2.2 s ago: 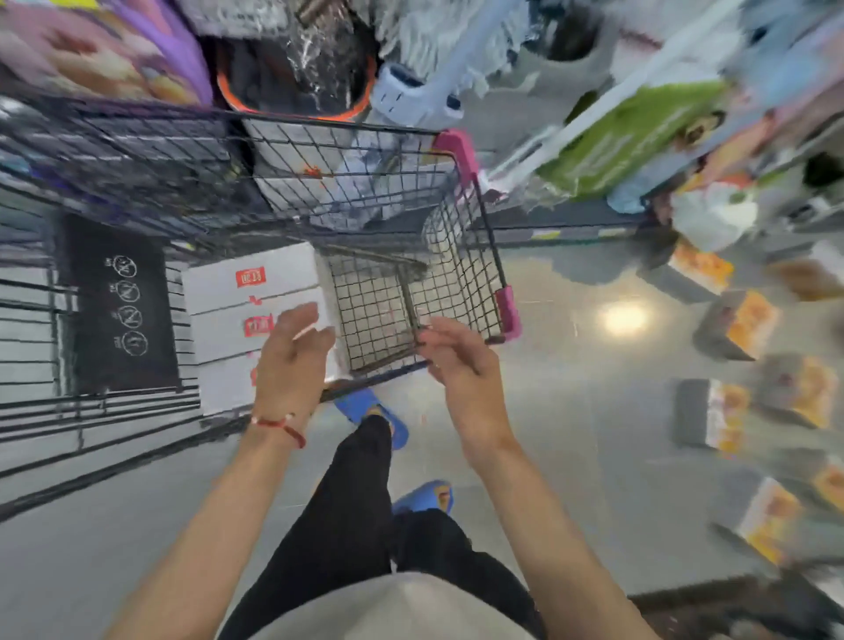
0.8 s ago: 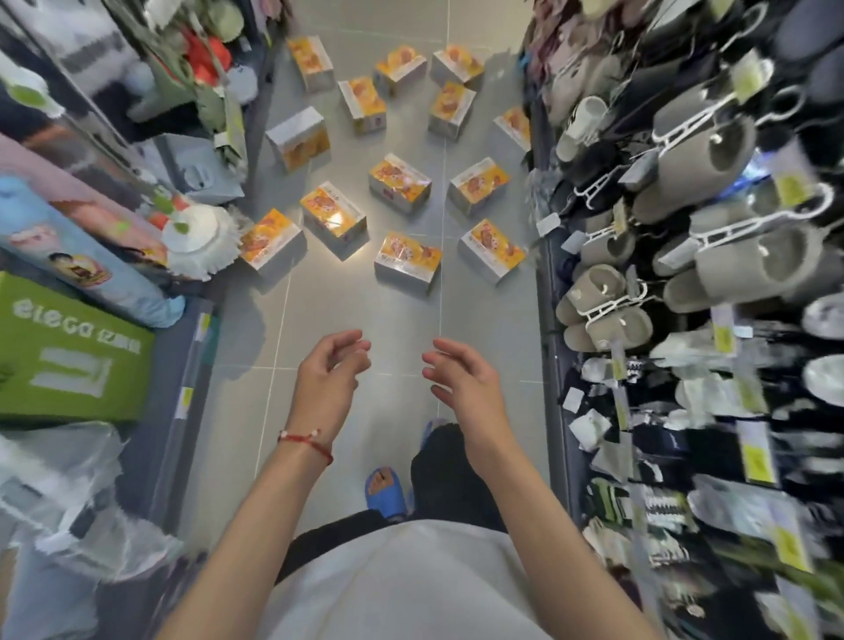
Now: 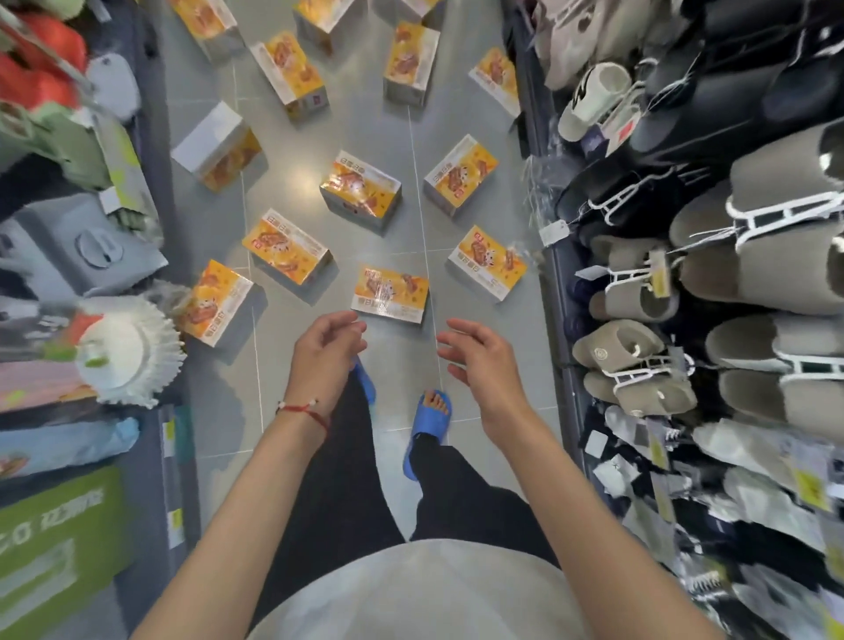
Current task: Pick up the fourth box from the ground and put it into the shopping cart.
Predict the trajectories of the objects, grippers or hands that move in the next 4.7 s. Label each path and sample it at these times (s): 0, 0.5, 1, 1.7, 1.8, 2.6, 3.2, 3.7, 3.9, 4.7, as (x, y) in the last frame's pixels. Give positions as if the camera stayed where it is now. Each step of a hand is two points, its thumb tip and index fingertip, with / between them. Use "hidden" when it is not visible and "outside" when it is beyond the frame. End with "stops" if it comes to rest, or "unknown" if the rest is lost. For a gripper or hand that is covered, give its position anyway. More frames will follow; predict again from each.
yellow and white snack box: (390, 294) (390, 294) (390, 294) (390, 298) (388, 297) (339, 261) (278, 244) (302, 391) (301, 487) outside
left hand: (361, 326)/(361, 316) (343, 272)/(347, 270) (361, 283)/(354, 284) (370, 263)/(366, 278) (367, 261)/(364, 276) (278, 227)/(269, 246) (182, 260)/(171, 244) (244, 465)/(202, 467) (259, 582)/(212, 598) outside
right hand: (450, 336)/(444, 322) (423, 278)/(423, 274) (421, 291)/(421, 292) (413, 274)/(416, 288) (412, 272)/(417, 287) (361, 229)/(396, 237) (318, 221)/(326, 177) (336, 347)/(312, 287) (326, 455)/(291, 386) outside

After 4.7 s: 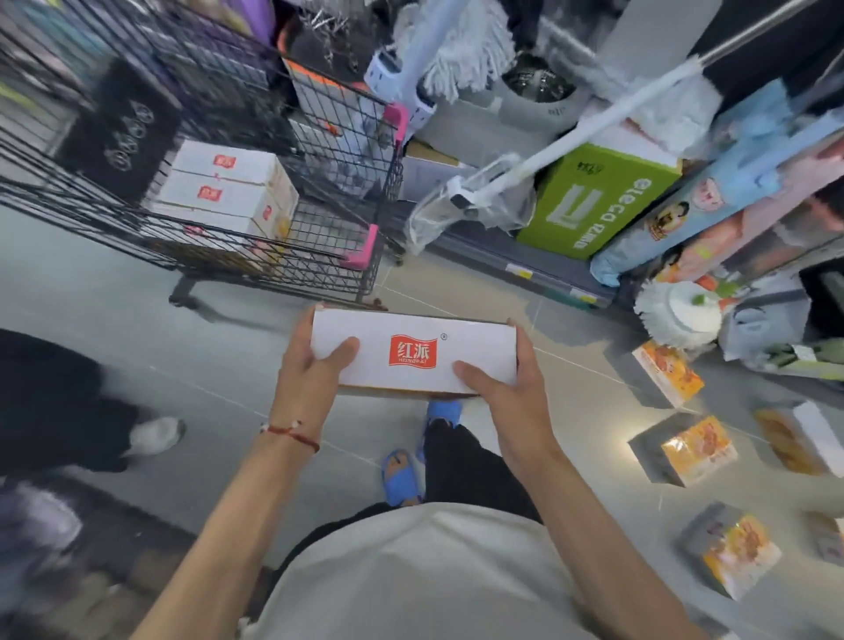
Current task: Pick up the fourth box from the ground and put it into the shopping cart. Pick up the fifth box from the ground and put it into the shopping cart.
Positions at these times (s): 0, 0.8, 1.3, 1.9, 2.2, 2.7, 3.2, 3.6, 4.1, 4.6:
yellow and white snack box: (414, 352) (306, 158) (237, 108) (246, 111) (258, 136) (246, 148) (254, 147) stops
left hand: (352, 345)/(333, 309) (240, 131)/(207, 106) (170, 69)/(167, 60) (193, 79)/(194, 71) (215, 104)/(212, 106) (209, 122)/(196, 112) (195, 136)/(190, 126) (194, 139)/(200, 128) (236, 222)/(247, 205) (371, 372)/(394, 371)
right hand: (456, 371)/(499, 323) (343, 154)/(373, 119) (250, 98)/(294, 76) (247, 102)/(288, 88) (262, 128)/(286, 113) (254, 143)/(275, 126) (257, 144)/(265, 137) (259, 153)/(264, 142) (279, 233)/(295, 227) (381, 439)/(409, 431)

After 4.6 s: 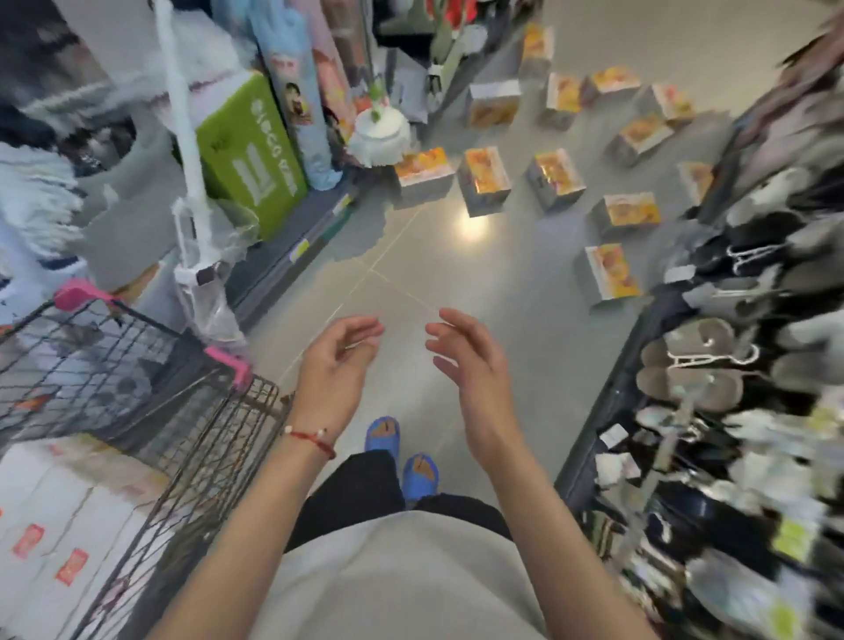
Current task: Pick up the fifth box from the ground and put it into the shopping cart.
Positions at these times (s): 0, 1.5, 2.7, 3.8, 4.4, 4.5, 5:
yellow and white snack box: (608, 273) (608, 273) (613, 273) (633, 216) (697, 106) (712, 80) (726, 38)
left hand: (374, 343)/(378, 322) (708, 116)/(717, 115) (613, 240)/(603, 240) (643, 171)/(620, 183) (705, 44)/(690, 52) (727, 13)/(707, 21) outside
right hand: (437, 335)/(435, 317) (755, 167)/(752, 168) (633, 277)/(634, 293) (681, 197)/(678, 222) (755, 78)/(777, 102) (773, 49)/(794, 76) (788, 18)/(816, 18)

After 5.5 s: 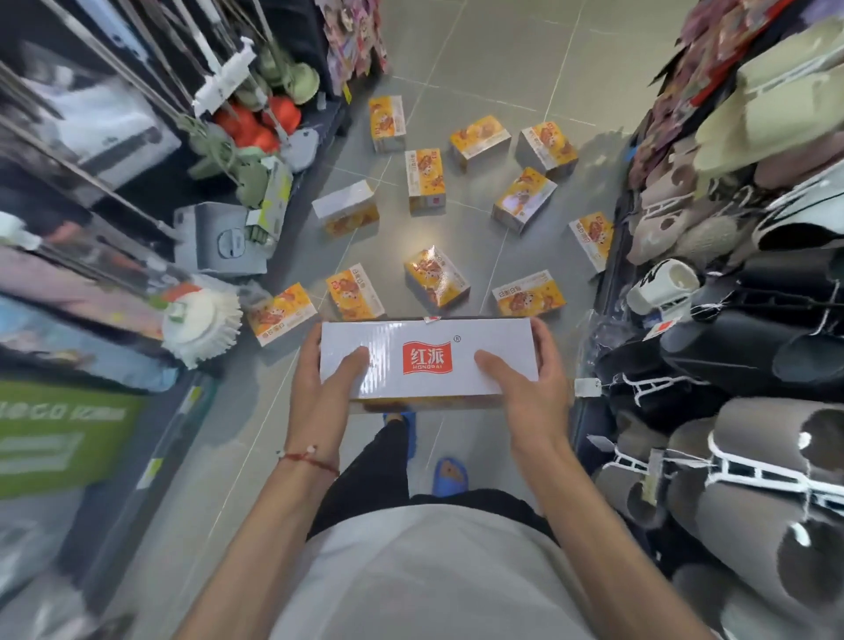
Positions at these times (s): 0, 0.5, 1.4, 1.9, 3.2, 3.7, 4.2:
yellow and white snack box: (427, 360) (256, 578) outside outside outside outside outside
left hand: (361, 349)/(342, 319) (198, 585)/(176, 565) outside outside outside outside outside
right hand: (482, 352)/(524, 315) (332, 502)/(349, 439) outside outside outside outside outside

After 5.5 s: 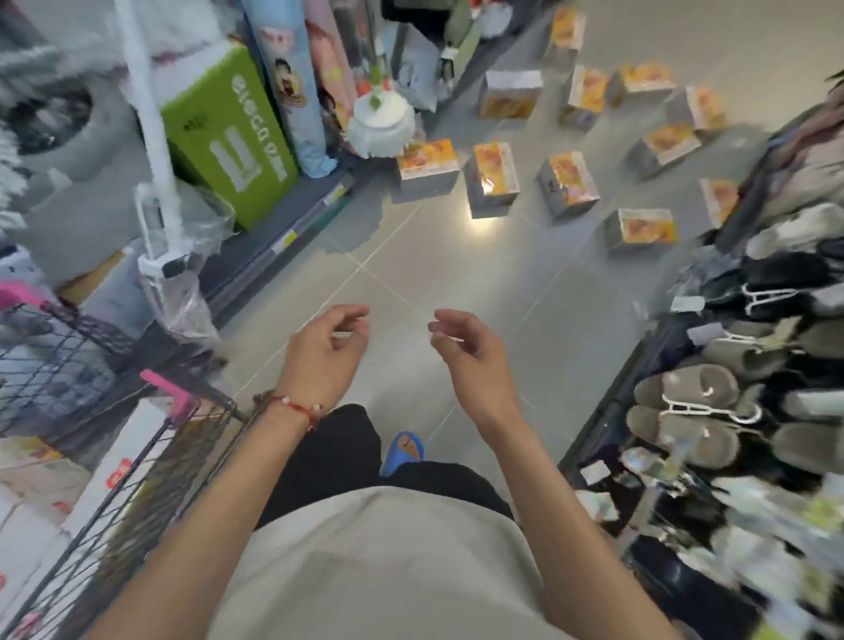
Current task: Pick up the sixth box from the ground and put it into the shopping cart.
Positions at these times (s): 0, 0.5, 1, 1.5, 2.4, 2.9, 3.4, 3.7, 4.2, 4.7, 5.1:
yellow and white snack box: (492, 177) (492, 177) (492, 177) (492, 177) (492, 177) (494, 179) (492, 189) (501, 173) (519, 106) (534, 50) (556, 43)
left hand: (362, 331)/(371, 314) (478, 207)/(489, 197) (548, 83)/(553, 83) (591, 22)/(591, 26) (510, 116)/(518, 113) (508, 144)/(494, 143) (504, 152)/(495, 152) (509, 131)/(504, 134) (521, 40)/(512, 57) outside outside
right hand: (438, 337)/(432, 319) (549, 225)/(550, 206) (612, 92)/(611, 82) (632, 45)/(627, 45) (547, 132)/(542, 137) (521, 174)/(515, 180) (511, 171)/(509, 188) (528, 154)/(527, 168) (554, 79)/(556, 90) (588, 3)/(583, 13) outside

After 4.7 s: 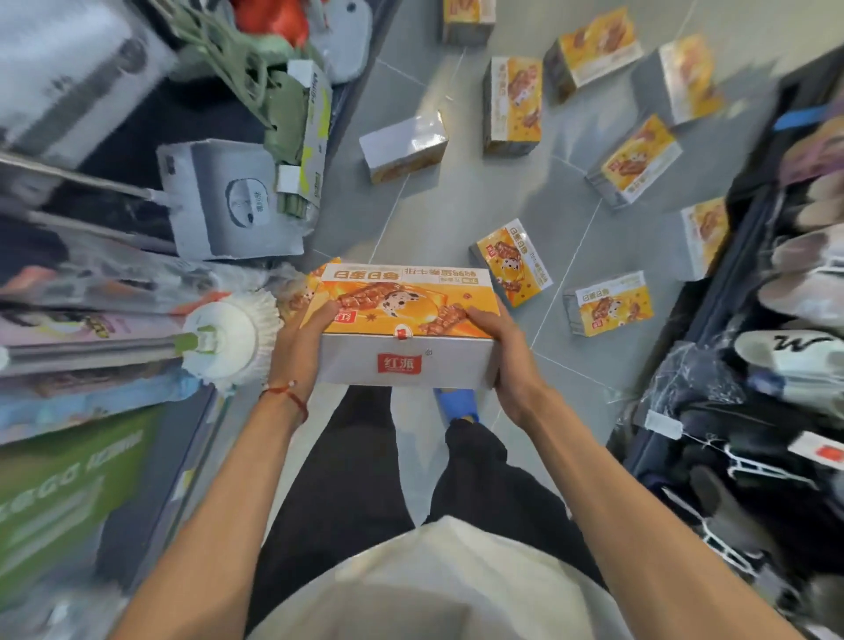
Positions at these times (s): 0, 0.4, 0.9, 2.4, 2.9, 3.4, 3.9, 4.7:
yellow and white snack box: (402, 323) (434, 406) (412, 560) outside outside outside outside outside
left hand: (336, 299)/(342, 299) (363, 422)/(344, 394) outside outside outside outside outside outside
right hand: (468, 314)/(464, 301) (502, 398)/(495, 366) (459, 561)/(440, 478) outside outside outside outside outside

